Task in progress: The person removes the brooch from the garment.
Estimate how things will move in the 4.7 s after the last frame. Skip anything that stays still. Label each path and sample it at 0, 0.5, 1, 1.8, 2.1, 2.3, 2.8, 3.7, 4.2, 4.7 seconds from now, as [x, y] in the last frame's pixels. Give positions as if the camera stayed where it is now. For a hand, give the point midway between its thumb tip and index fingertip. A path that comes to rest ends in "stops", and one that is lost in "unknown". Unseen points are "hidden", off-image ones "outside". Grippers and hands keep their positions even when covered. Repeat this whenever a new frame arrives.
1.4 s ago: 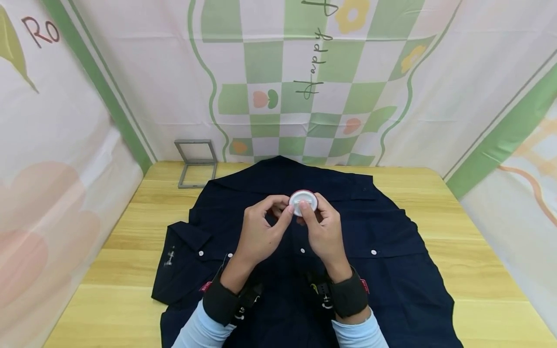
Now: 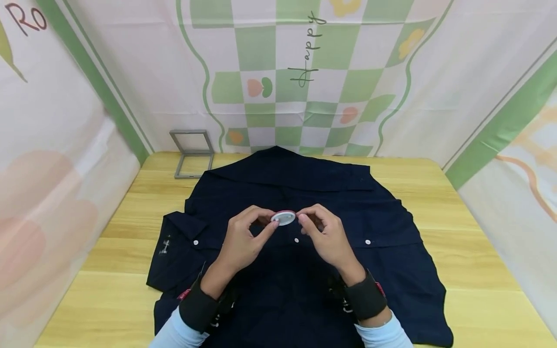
round red brooch with yellow star: [284, 218] [280, 220] [281, 221] [285, 227] [285, 227] [284, 224] [286, 218] [267, 213] [263, 212] [246, 206]
left hand: [286, 221] [284, 225] [284, 226] [289, 233] [288, 232] [287, 229] [276, 219] [273, 221] [268, 219] [251, 214]
right hand: [308, 219] [308, 223] [305, 222] [304, 229] [304, 229] [304, 226] [306, 221] [286, 217] [285, 217] [281, 220]

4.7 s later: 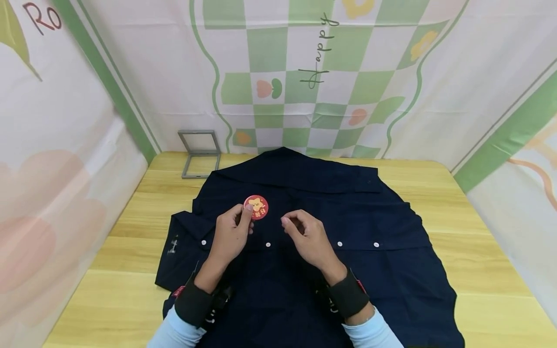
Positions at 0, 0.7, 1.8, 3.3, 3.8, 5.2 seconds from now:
round red brooch with yellow star: [256, 207] [243, 204] [219, 193] [197, 162] [198, 158] [201, 166]
left hand: [261, 215] [248, 211] [226, 198] [204, 169] [205, 163] [207, 168]
right hand: [291, 222] [281, 219] [247, 211] [222, 205] [222, 210] [224, 216]

